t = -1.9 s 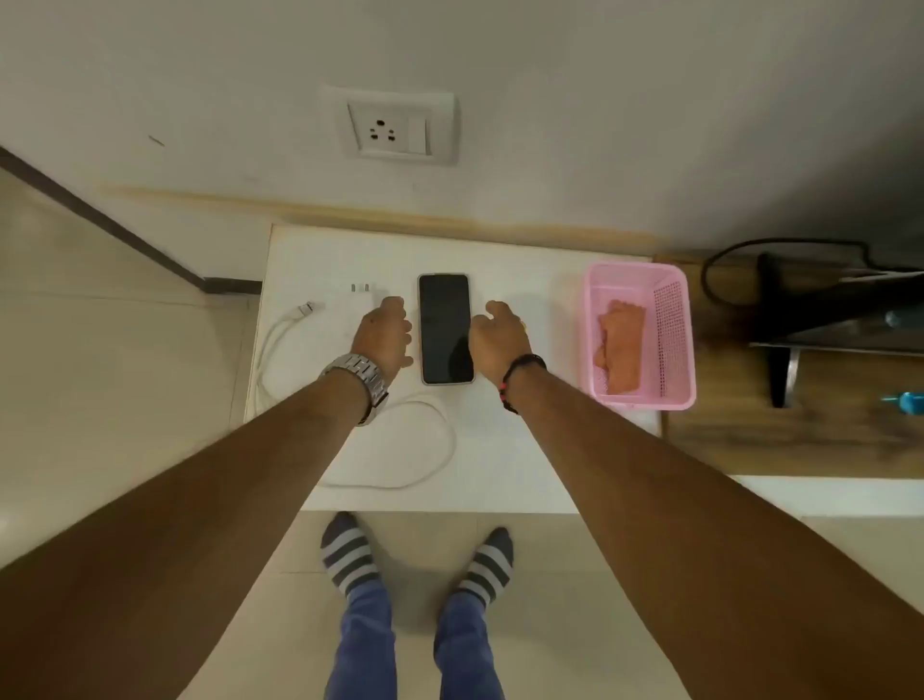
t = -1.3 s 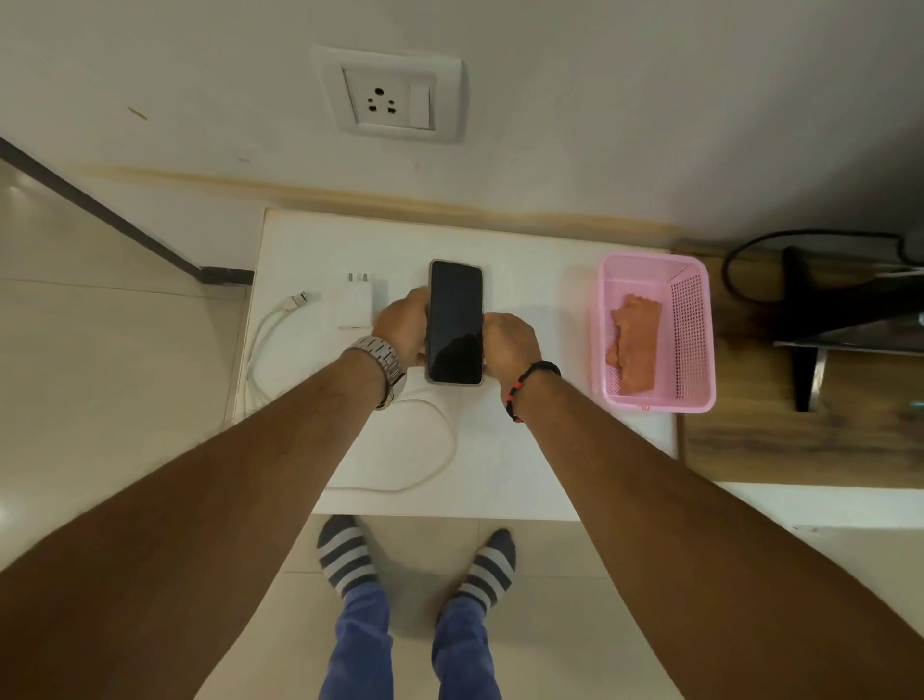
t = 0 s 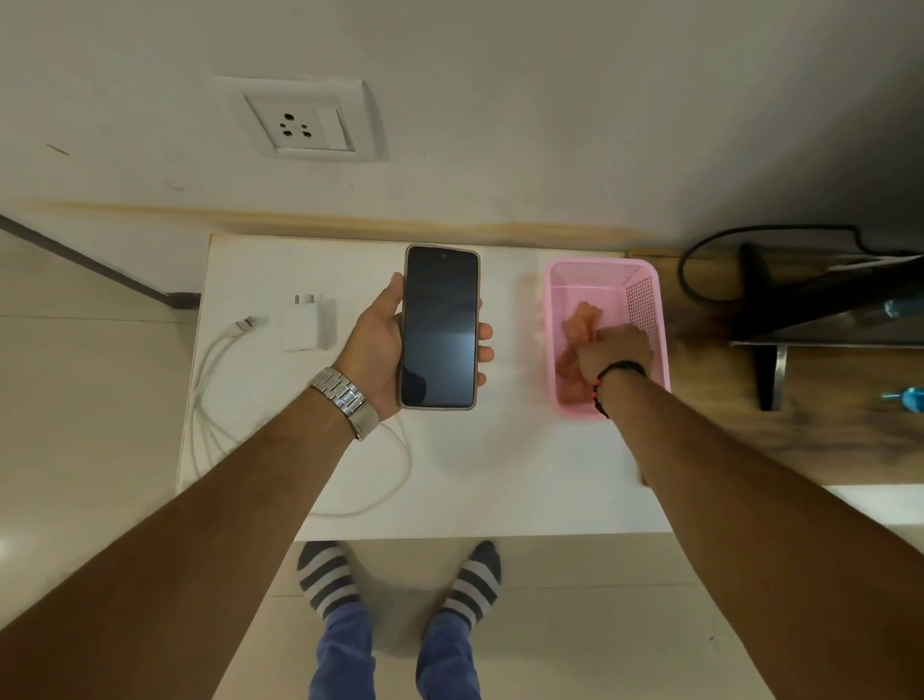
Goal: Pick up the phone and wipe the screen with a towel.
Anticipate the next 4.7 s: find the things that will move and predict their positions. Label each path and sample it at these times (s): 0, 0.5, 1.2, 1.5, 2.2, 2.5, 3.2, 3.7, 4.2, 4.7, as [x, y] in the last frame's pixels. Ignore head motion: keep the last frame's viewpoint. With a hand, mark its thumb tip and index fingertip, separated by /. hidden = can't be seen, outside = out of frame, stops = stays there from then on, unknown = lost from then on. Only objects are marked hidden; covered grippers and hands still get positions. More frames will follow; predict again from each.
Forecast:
black smartphone: [439, 328] [460, 319] [446, 307] [445, 319] [447, 311] [448, 310] [452, 328] [430, 309] [445, 318] [440, 303]
small orange cloth: [577, 351] [581, 296] [437, 271] [448, 253] [442, 262] [442, 247] [444, 263] [416, 267] [469, 231] [453, 237]
left hand: [403, 280]/[475, 311] [425, 272]/[493, 302] [418, 259]/[474, 267] [415, 266]/[468, 280] [426, 267]/[471, 278] [429, 265]/[473, 278] [422, 272]/[473, 286] [403, 266]/[457, 278] [409, 274]/[467, 288] [408, 262]/[460, 277]
right hand: [585, 318]/[590, 343] [588, 235]/[588, 249] [446, 310]/[436, 300] [463, 315]/[448, 297] [450, 305]/[444, 306] [445, 304]/[429, 294] [450, 235]/[440, 241] [441, 331]/[421, 320] [494, 280]/[467, 255] [480, 275]/[461, 281]

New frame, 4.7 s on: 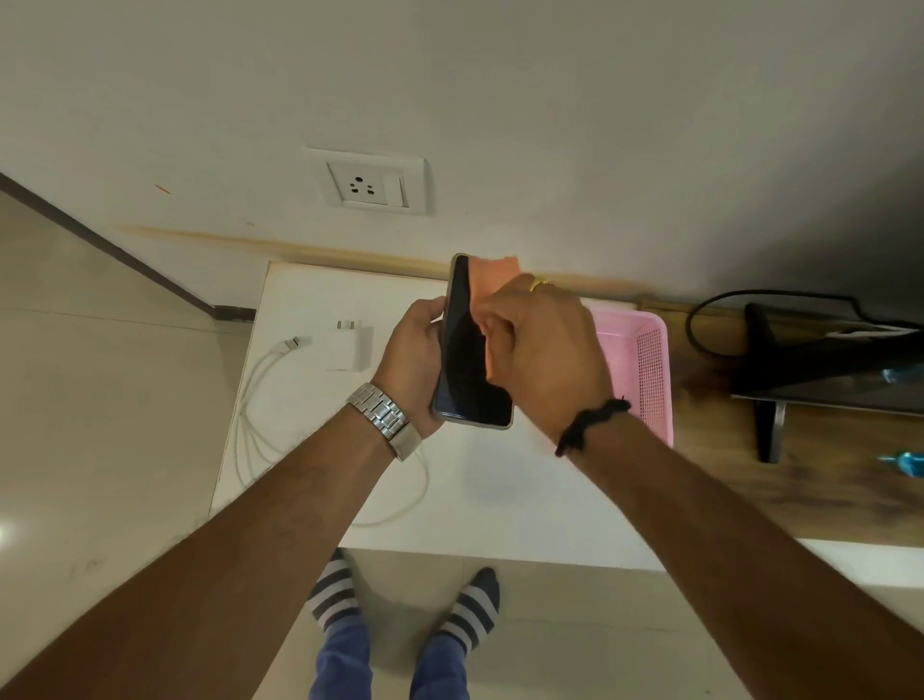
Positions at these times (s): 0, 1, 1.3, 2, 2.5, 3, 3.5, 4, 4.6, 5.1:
black smartphone: [472, 343] [461, 363] [460, 345] [455, 348] [463, 346] [460, 344] [468, 342] [458, 326] [468, 331] [456, 318]
small orange cloth: [489, 292] [471, 320] [447, 341] [460, 291] [458, 278] [457, 313] [500, 267] [489, 296] [490, 337] [472, 385]
left hand: [447, 305]/[490, 322] [453, 322]/[493, 327] [440, 317]/[484, 314] [433, 301]/[481, 310] [444, 304]/[486, 315] [433, 293]/[486, 303] [429, 295]/[495, 310] [428, 280]/[477, 296] [442, 292]/[482, 307] [418, 286]/[476, 299]
right hand: [510, 324]/[492, 327] [469, 345]/[481, 273] [450, 389]/[450, 309] [473, 333]/[446, 264] [448, 305]/[436, 286] [455, 335]/[441, 330] [512, 279]/[492, 276] [513, 333]/[488, 312] [501, 354]/[485, 347] [470, 407]/[467, 371]

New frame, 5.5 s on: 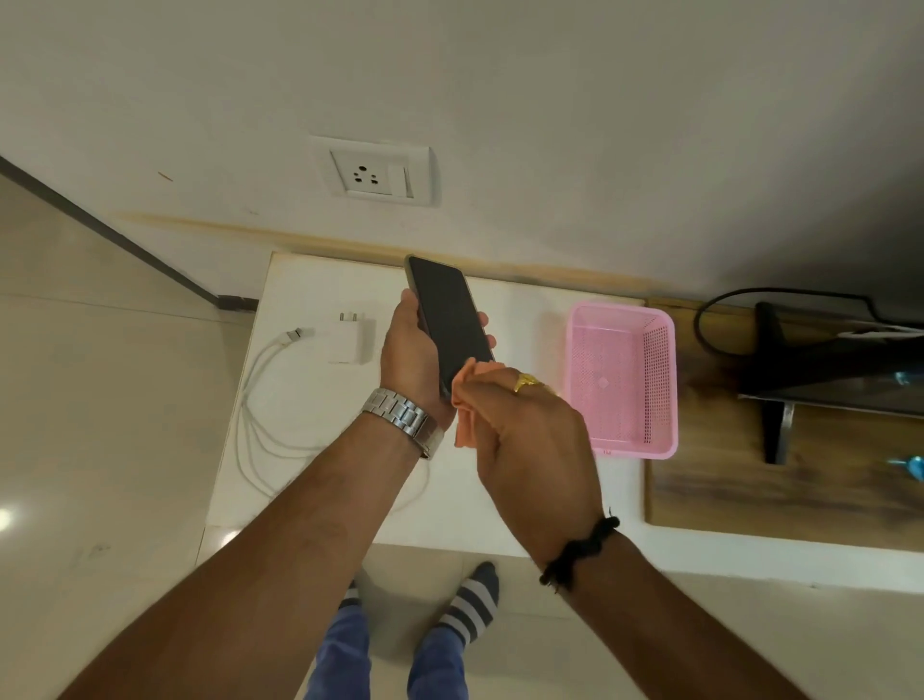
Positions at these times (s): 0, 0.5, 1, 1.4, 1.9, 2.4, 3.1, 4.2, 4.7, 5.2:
black smartphone: [450, 323] [461, 322] [489, 369] [491, 364] [496, 362] [487, 353] [488, 352] [506, 365] [486, 339] [479, 337]
small orange cloth: [466, 393] [460, 393] [480, 340] [487, 325] [493, 294] [529, 298] [534, 291] [509, 297] [461, 373] [450, 408]
left hand: [412, 295]/[467, 307] [419, 297]/[479, 314] [441, 314]/[508, 326] [431, 297]/[521, 322] [459, 300]/[529, 330] [454, 297]/[530, 325] [458, 299]/[529, 317] [475, 322]/[522, 337] [416, 287]/[504, 317] [406, 288]/[499, 317]
right hand: [467, 419]/[466, 382] [457, 425]/[452, 387] [502, 318]/[480, 327] [504, 310]/[483, 305] [509, 277]/[490, 276] [548, 288]/[526, 276] [557, 293]/[537, 305] [527, 296]/[508, 301] [469, 395]/[456, 392] [459, 439]/[444, 420]

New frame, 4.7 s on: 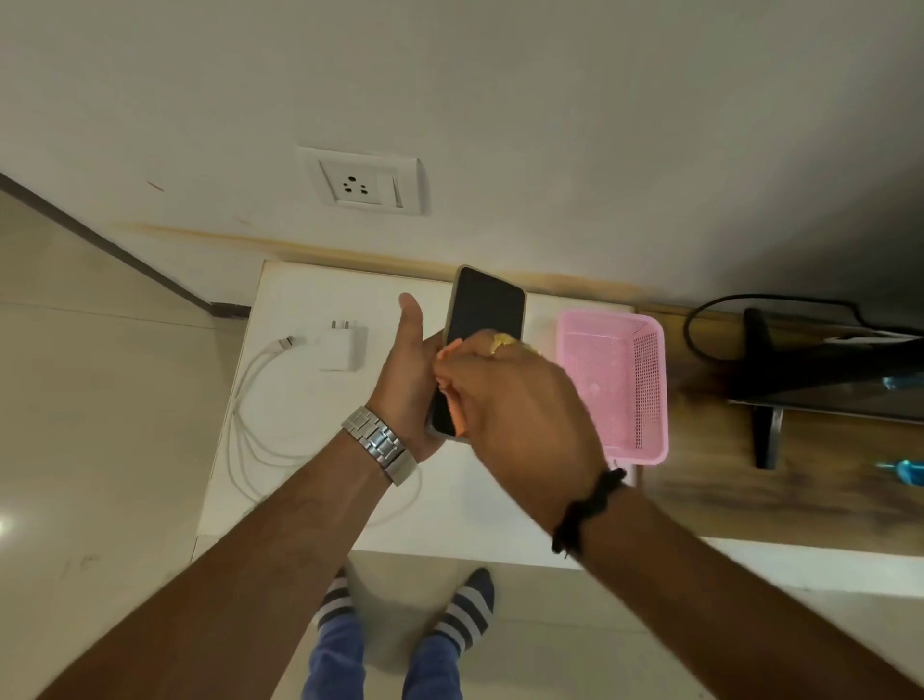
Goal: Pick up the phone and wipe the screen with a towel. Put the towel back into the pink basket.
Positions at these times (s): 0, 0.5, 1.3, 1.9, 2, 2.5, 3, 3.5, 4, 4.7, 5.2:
black smartphone: [476, 346] [469, 345] [471, 364] [478, 375] [481, 376] [483, 376] [469, 349] [473, 352] [461, 359] [457, 377] [455, 377]
small orange cloth: [450, 381] [439, 416] [485, 338] [475, 333] [458, 357] [494, 301] [433, 431] [483, 373] [457, 473] [506, 459] [497, 423]
left hand: [407, 296]/[494, 325] [397, 296]/[490, 325] [438, 312]/[500, 328] [429, 313]/[500, 341] [411, 311]/[496, 344] [412, 312]/[509, 339] [403, 296]/[506, 321] [442, 306]/[494, 327] [437, 318]/[465, 341] [442, 349]/[438, 374] [525, 392]/[511, 421]
right hand: [458, 403]/[445, 400] [449, 446]/[433, 428] [517, 357]/[498, 352] [471, 376]/[457, 353] [470, 415]/[446, 395] [515, 329]/[482, 311] [468, 476]/[423, 450] [508, 426]/[470, 394] [478, 488]/[457, 473] [521, 446]/[518, 430] [504, 417]/[496, 404]

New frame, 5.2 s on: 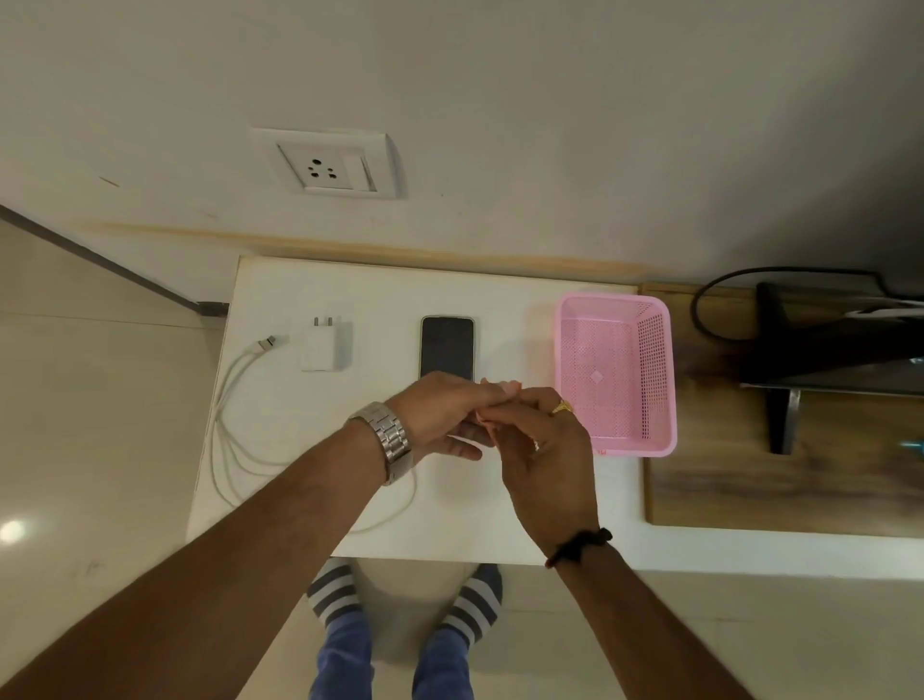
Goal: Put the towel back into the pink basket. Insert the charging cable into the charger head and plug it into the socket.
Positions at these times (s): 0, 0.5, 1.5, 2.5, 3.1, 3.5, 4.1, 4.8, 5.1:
small orange cloth: [488, 424] [515, 378] stops
white charger head: [318, 346] [318, 346] [318, 346] [318, 346] [313, 336] [180, 321] [214, 331] [262, 288] [267, 283]
white charging cable: [383, 522] [383, 522] [383, 522] [383, 522] [383, 522] [383, 522] [353, 546] [356, 532] [353, 529]
left hand: [517, 389]/[505, 420] [502, 347]/[501, 356] [523, 349]/[523, 340] [286, 333]/[288, 318] [307, 326]/[308, 334] [224, 330]/[195, 328] [242, 346]/[216, 347] [246, 245]/[271, 270] [253, 239]/[281, 267]
right hand: [495, 418]/[485, 404] [504, 404]/[506, 394] [508, 408]/[505, 419] [369, 369]/[365, 355] [326, 335]/[313, 331] [299, 365]/[296, 357] [239, 337]/[249, 343] [252, 311]/[243, 309] [253, 307]/[247, 315]

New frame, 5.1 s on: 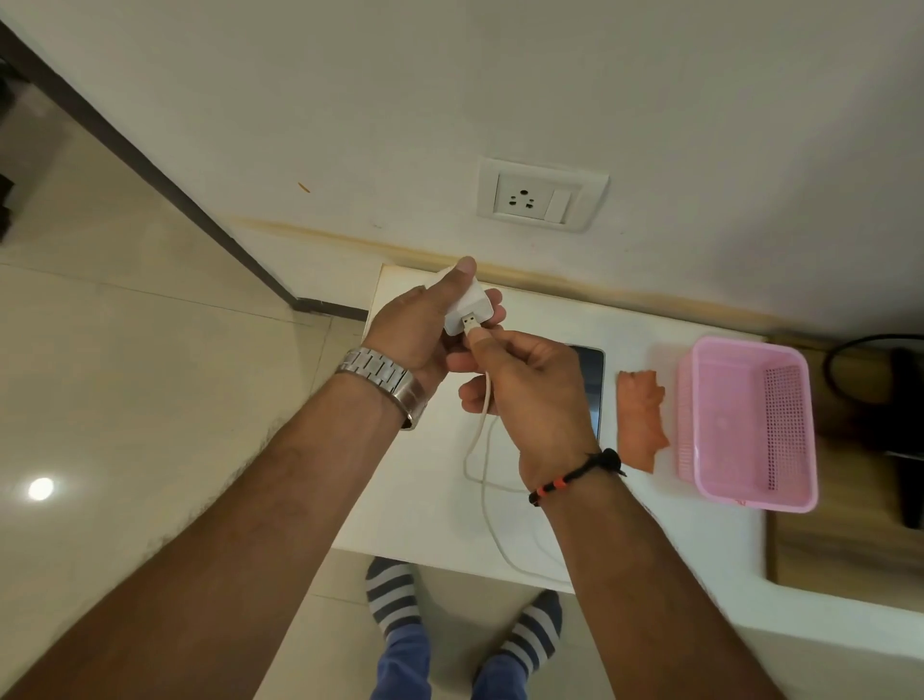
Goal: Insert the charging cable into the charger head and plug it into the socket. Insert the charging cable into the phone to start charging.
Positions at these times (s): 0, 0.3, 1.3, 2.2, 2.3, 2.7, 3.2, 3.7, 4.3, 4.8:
white charger head: [465, 302] [462, 298] [477, 321] [518, 243] [518, 240] [519, 237] [520, 230] stops
white charging cable: [500, 548] [498, 548] [489, 541] [501, 548] [501, 546] [505, 543] [500, 530] [500, 541] [514, 453] [550, 608]
left hand: [476, 261]/[482, 288] [481, 268]/[477, 284] [505, 301]/[490, 303] [510, 257]/[495, 262] [511, 256]/[495, 261] [510, 248]/[495, 257] [515, 231]/[500, 244] [434, 333]/[446, 340] [516, 460]/[520, 472] [519, 665]/[466, 573]
right hand: [478, 327]/[463, 333] [478, 331]/[459, 340] [503, 327]/[479, 328] [531, 250]/[532, 251] [530, 248]/[532, 249] [529, 247]/[530, 251] [529, 228]/[531, 229] [549, 371]/[545, 390] [542, 389]/[515, 403] [662, 410]/[636, 415]

